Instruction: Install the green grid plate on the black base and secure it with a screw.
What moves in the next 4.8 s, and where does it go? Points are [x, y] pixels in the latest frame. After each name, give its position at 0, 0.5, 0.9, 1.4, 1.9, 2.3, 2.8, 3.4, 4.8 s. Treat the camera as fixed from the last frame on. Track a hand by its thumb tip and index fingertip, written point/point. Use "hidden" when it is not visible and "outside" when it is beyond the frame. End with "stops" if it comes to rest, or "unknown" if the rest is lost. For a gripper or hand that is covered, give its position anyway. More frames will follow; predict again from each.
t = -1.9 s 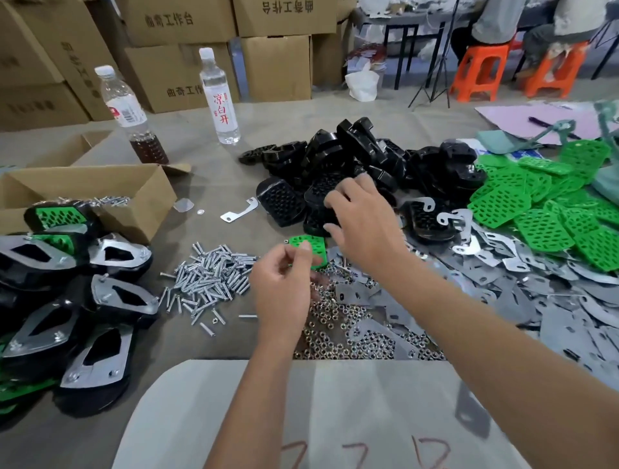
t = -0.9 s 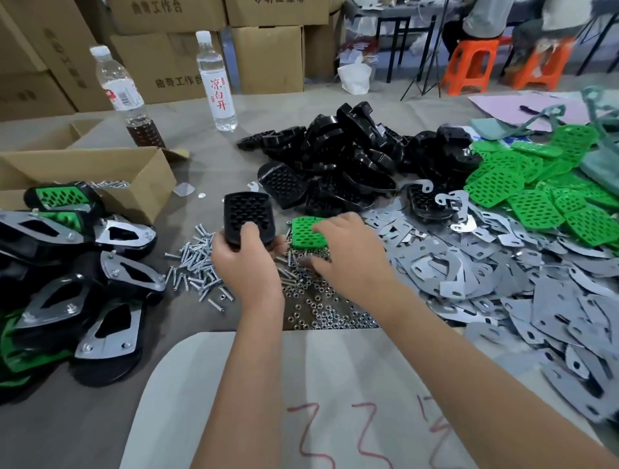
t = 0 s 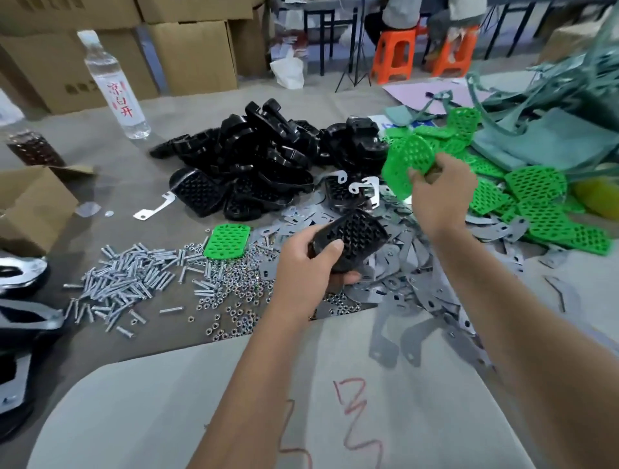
black plastic base: [349, 239] [267, 260] [271, 250] [278, 248] [270, 255] [275, 250] [273, 254] [271, 258] [274, 262]
green grid plate: [412, 157] [288, 238] [282, 246] [309, 230] [292, 241] [289, 249] [283, 253] [281, 259] [282, 263]
green grid plate: [396, 176] [373, 211] stops
left hand: [336, 244]/[346, 236] [237, 254]/[256, 237] [238, 251]/[259, 232] [237, 250]/[257, 232] [237, 239]/[258, 240] [238, 244]/[255, 235] [241, 240]/[254, 233] [271, 252]/[267, 245] [266, 243]/[275, 244]
right hand: [411, 174]/[421, 180] [295, 246]/[303, 213] [285, 256]/[299, 229] [313, 252]/[311, 233] [295, 252]/[309, 228] [296, 251]/[314, 241] [289, 255]/[304, 254] [286, 245]/[280, 243] [283, 251]/[273, 243]

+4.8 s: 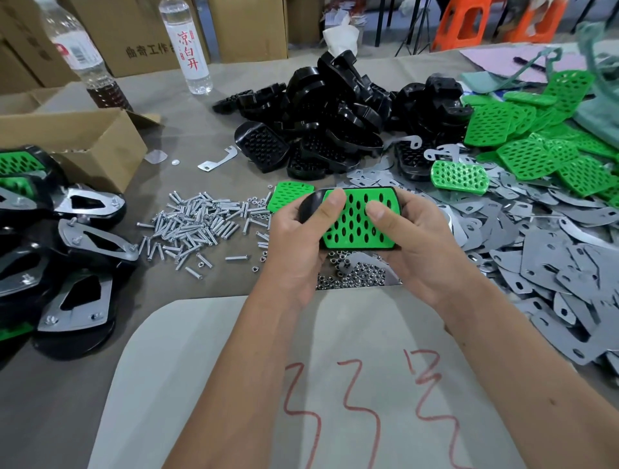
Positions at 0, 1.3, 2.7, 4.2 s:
black plastic base: [348, 219] [344, 219] [347, 229] [355, 198]
green grid plate: [360, 219] [356, 221] [355, 231] [364, 199]
left hand: [345, 195]/[353, 199] [331, 195]/[339, 206] [339, 198]/[345, 209] [330, 203]/[336, 197]
right hand: [368, 203]/[350, 198] [364, 215]/[348, 208] [366, 223]/[360, 199] [380, 202]/[374, 191]

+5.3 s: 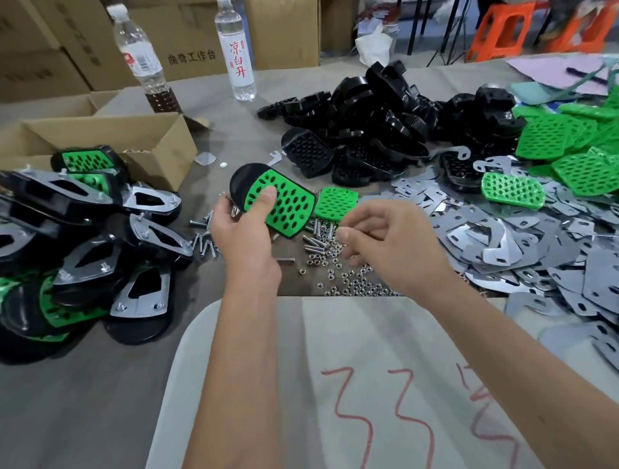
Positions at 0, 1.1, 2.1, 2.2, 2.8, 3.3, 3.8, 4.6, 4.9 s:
black plastic base: [273, 198] [363, 215] [382, 217] [382, 222] [385, 226] [380, 227] [372, 219] [365, 215] [347, 202]
green grid plate: [280, 202] [364, 226] [383, 229] [382, 233] [384, 238] [378, 235] [370, 224] [362, 219] [347, 199]
silver screw: hidden [394, 207] [408, 208] [408, 213] [405, 216] [397, 216] [389, 206] hidden hidden
left hand: [276, 191]/[260, 188] [372, 209]/[365, 196] [390, 214]/[385, 194] [390, 218]/[385, 198] [394, 221]/[389, 203] [289, 218]/[271, 221] [313, 198]/[314, 205] [366, 207]/[350, 219] [330, 203]/[331, 210]
right hand: [341, 233]/[346, 234] [402, 214]/[399, 206] [413, 208]/[408, 194] [409, 218]/[393, 200] [404, 220]/[402, 204] [403, 219]/[396, 213] [394, 220]/[392, 193] [400, 218]/[400, 219] [405, 214]/[403, 213]

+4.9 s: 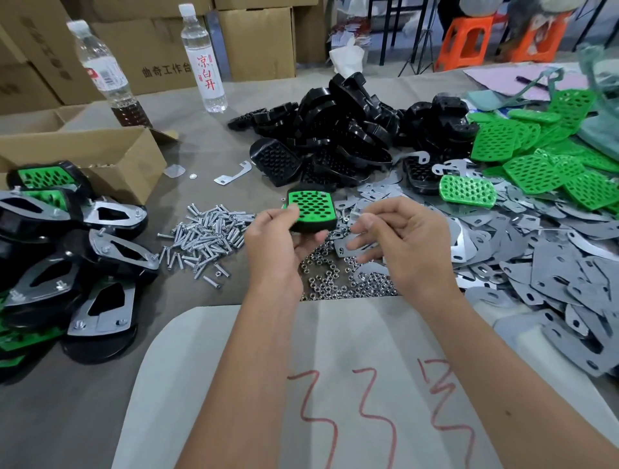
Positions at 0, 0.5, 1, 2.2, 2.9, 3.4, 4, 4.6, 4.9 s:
black plastic base: [311, 209] [349, 192] [352, 196] [351, 200] [351, 207] [349, 217] stops
green grid plate: [311, 206] [351, 200] [355, 204] [354, 206] [353, 213] [351, 220] stops
silver screw: hidden [362, 176] [366, 182] [363, 181] [360, 187] [354, 194] [353, 196] [353, 197] [345, 196]
left hand: [295, 210]/[296, 217] [344, 219]/[339, 218] [344, 215]/[342, 216] [323, 210]/[327, 216] [252, 229]/[250, 223] [244, 241]/[233, 238] [257, 234]/[248, 233] [280, 209]/[292, 202] [311, 219]/[315, 212]
right hand: [366, 218]/[363, 217] [368, 217]/[369, 228] [369, 218]/[372, 229] [357, 227]/[363, 218] [358, 235]/[368, 221] [363, 234]/[368, 213] [362, 232]/[368, 218] [362, 234]/[363, 213] [361, 233]/[361, 213]

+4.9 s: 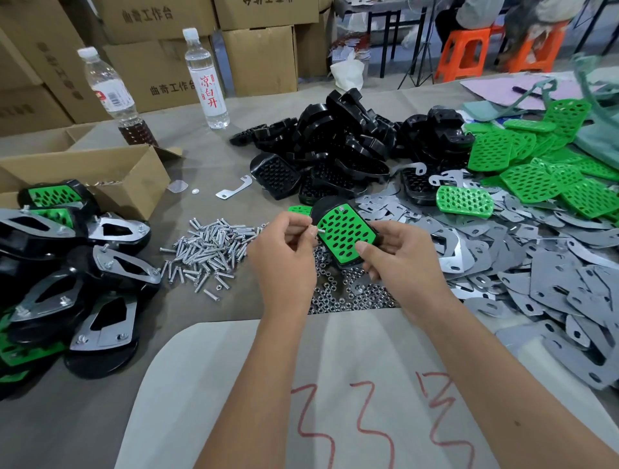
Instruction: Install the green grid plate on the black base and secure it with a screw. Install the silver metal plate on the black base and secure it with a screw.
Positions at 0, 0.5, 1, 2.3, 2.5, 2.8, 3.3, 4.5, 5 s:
black plastic base: [343, 230] [337, 234] [341, 230] [330, 224] [340, 216] [323, 238] [331, 238] [344, 244] [351, 244]
silver screw: [342, 209] [336, 212] [337, 207] [330, 202] [325, 208] [318, 216] [306, 230] hidden [328, 237]
silver screw: hidden hidden hidden hidden hidden hidden [348, 255] [355, 278] [360, 282]
silver screw: [318, 230] [312, 231] [319, 223] hidden hidden hidden [329, 212] [350, 222] [359, 227]
left hand: [309, 231]/[312, 225] [305, 231]/[310, 230] [309, 230]/[312, 230] [305, 221]/[308, 216] [308, 206]/[329, 212] [328, 228]/[334, 222] [337, 233]/[341, 223] [351, 230]/[356, 226] [357, 231]/[359, 222]
right hand: [358, 245]/[358, 225] [354, 249]/[356, 230] [356, 249]/[357, 227] [351, 245]/[348, 218] [364, 241]/[363, 213] [347, 260]/[335, 243] [395, 236]/[413, 221] [357, 230]/[355, 238] [365, 236]/[363, 237]

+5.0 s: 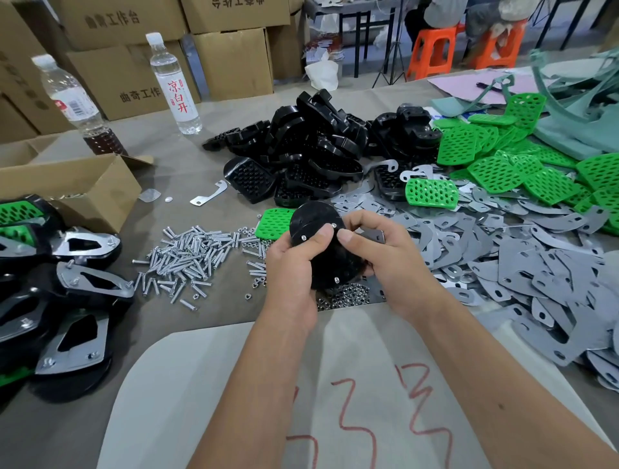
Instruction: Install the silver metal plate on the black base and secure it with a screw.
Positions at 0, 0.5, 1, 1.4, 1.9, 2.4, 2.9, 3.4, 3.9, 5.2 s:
black plastic base: [326, 244] [304, 243] [309, 238] [319, 239] [320, 241] [317, 241] [322, 241] [325, 239] [327, 240] [323, 233]
silver screw: [303, 238] [283, 232] [295, 229] [311, 229] [312, 232] [308, 233] [315, 228] [315, 225] [318, 224] hidden
silver screw: [337, 280] [316, 274] [325, 269] hidden hidden hidden hidden hidden hidden hidden
silver screw: [333, 226] [311, 221] [320, 220] [337, 223] [338, 227] [334, 227] [340, 224] [341, 219] [343, 220] hidden
silver metal plate: hidden hidden [357, 224] [335, 238] [336, 241] [333, 241] [338, 238] [340, 234] [342, 235] [339, 229]
left hand: [331, 231]/[333, 221] [312, 226]/[309, 222] [308, 228]/[313, 223] [325, 235]/[326, 214] [325, 239]/[324, 217] [324, 246]/[323, 219] [331, 255]/[326, 225] [335, 251]/[324, 213] [335, 250]/[322, 212] [336, 246]/[327, 211]
right hand: [339, 235]/[337, 236] [356, 236]/[337, 216] [364, 204]/[357, 205] [332, 227]/[334, 224] [334, 230]/[350, 223] [331, 230]/[344, 245] [337, 237]/[347, 241] [340, 231]/[349, 233] [342, 230]/[353, 229] [343, 230]/[350, 252]

